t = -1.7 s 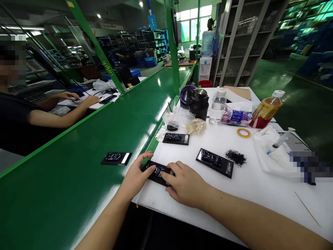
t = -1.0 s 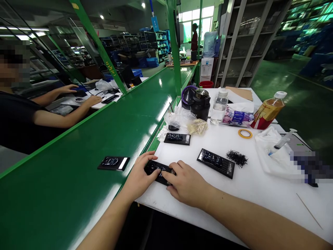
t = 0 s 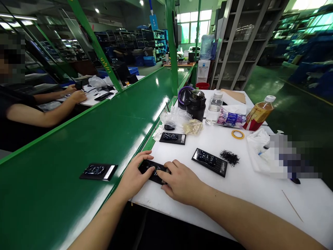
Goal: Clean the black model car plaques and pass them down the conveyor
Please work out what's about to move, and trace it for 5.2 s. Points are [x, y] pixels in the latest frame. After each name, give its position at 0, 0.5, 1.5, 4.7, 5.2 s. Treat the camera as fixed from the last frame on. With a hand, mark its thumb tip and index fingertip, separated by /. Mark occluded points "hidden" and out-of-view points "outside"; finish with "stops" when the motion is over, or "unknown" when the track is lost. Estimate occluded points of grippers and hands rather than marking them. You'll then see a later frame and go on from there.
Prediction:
black model car plaque: [155, 172] [155, 173] [153, 174] [130, 154] [218, 127]
left hand: [153, 166]/[153, 159] [146, 161]/[147, 160] [140, 177]/[149, 152] [130, 159]/[126, 146] [217, 142]/[207, 119]

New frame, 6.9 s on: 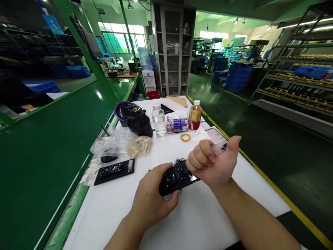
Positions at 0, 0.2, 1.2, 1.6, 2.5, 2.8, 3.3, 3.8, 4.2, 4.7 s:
black model car plaque: [176, 178] [174, 179] [174, 180] [174, 181] [173, 177] [164, 171] [167, 215] [160, 218] [158, 215] [158, 215]
clear plastic syringe: [217, 147] [214, 147] [211, 152] [211, 153] [199, 145] [199, 141] [200, 138] stops
left hand: [172, 189]/[172, 166] [172, 189]/[168, 162] [172, 190]/[168, 162] [173, 190]/[168, 162] [168, 185]/[167, 160] [161, 179]/[154, 155] [153, 238]/[162, 194] [153, 247]/[160, 208] [159, 172]/[160, 163] [159, 161]/[156, 166]
right hand: [241, 135]/[215, 161] [229, 134]/[213, 160] [220, 139]/[210, 165] [218, 140]/[210, 165] [199, 148]/[190, 150] [197, 128]/[198, 135] [203, 131]/[208, 126] [176, 157]/[180, 157] [178, 160]/[177, 160] [178, 155]/[178, 157]

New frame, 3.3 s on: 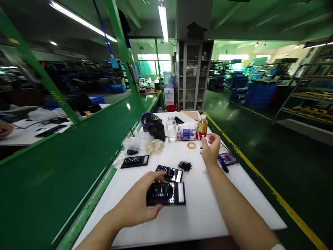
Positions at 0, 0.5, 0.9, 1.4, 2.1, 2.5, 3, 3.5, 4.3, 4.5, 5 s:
black model car plaque: [166, 194] [161, 200] [160, 197] stops
left hand: [155, 202]/[165, 174] [153, 214]/[162, 189] [165, 160]/[166, 155] [166, 156]/[163, 160] [166, 159]/[166, 160] [165, 160]/[168, 160] [167, 159]/[170, 158] [166, 157]/[168, 157] [169, 155]/[170, 158] [168, 157]/[169, 158] [168, 158]/[170, 160]
right hand: [202, 138]/[208, 135] [181, 158]/[184, 159] [182, 161]/[182, 162] [183, 156]/[183, 159] [185, 158]/[184, 160] [182, 159]/[182, 161] [185, 154]/[184, 154] [185, 155]/[182, 154] [172, 158]/[171, 152] [173, 158]/[173, 157] [173, 160]/[172, 161]

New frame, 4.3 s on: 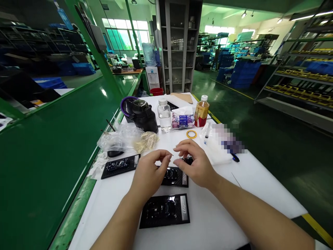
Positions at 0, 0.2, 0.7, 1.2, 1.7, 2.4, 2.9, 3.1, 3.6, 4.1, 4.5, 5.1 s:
tiny black plastic part: [172, 156] [173, 157] [173, 160] [173, 163] [172, 164] [176, 161] stops
left hand: [171, 156]/[172, 160] [169, 158]/[170, 159] [170, 160]/[172, 162] [171, 162]/[171, 167] [173, 162]/[171, 171] [171, 159]/[172, 159] [174, 162]/[176, 166] [174, 162]/[175, 167] [172, 161]/[174, 162] [171, 163]/[175, 164] stops
right hand: [176, 160]/[174, 152] [177, 159]/[177, 158] [177, 161]/[176, 163] [176, 165]/[175, 169] [177, 167]/[176, 172] [177, 161]/[177, 164] stops

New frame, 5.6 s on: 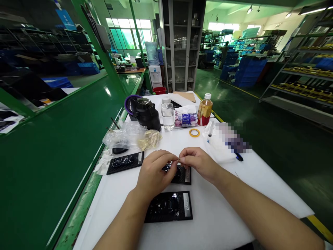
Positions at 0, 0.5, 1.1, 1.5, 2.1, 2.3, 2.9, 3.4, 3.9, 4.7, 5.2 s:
black model car plaque: [178, 175] [178, 175] [178, 175] [171, 175] [168, 179] [170, 178] [174, 174] stops
black model car plaque: [125, 162] [125, 162] [125, 162] [125, 162] [125, 162] [125, 166] [125, 223] outside [121, 249] [117, 249] [121, 248]
tiny black plastic part: [179, 160] [179, 159] [139, 198] outside outside outside hidden hidden hidden hidden hidden
left hand: [175, 160]/[178, 162] [175, 160]/[178, 162] [132, 205]/[135, 205] [173, 249]/outside [175, 249]/outside outside outside outside outside [111, 248]/[108, 236] [112, 246]/[109, 227]
right hand: [180, 161]/[181, 163] [180, 161]/[181, 163] [192, 199]/[183, 190] [185, 182]/[179, 167] [162, 173]/[157, 163] [137, 178]/[131, 160] [130, 243]/[128, 216] outside outside outside outside

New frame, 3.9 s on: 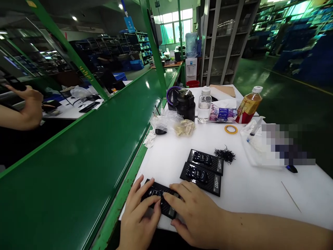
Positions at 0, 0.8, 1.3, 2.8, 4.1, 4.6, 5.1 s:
black model car plaque: [201, 178] [201, 178] [201, 178] [201, 178] [201, 178] [206, 174] [177, 183]
left hand: [155, 201]/[161, 200] [156, 194]/[154, 186] [156, 193]/[153, 181] [150, 192]/[152, 179] unknown
right hand: [172, 225]/[163, 198] [173, 224]/[161, 199] [174, 226]/[163, 200] [172, 225]/[162, 201] [227, 138]/[225, 138] [226, 142]/[226, 141] [227, 142]/[223, 142]

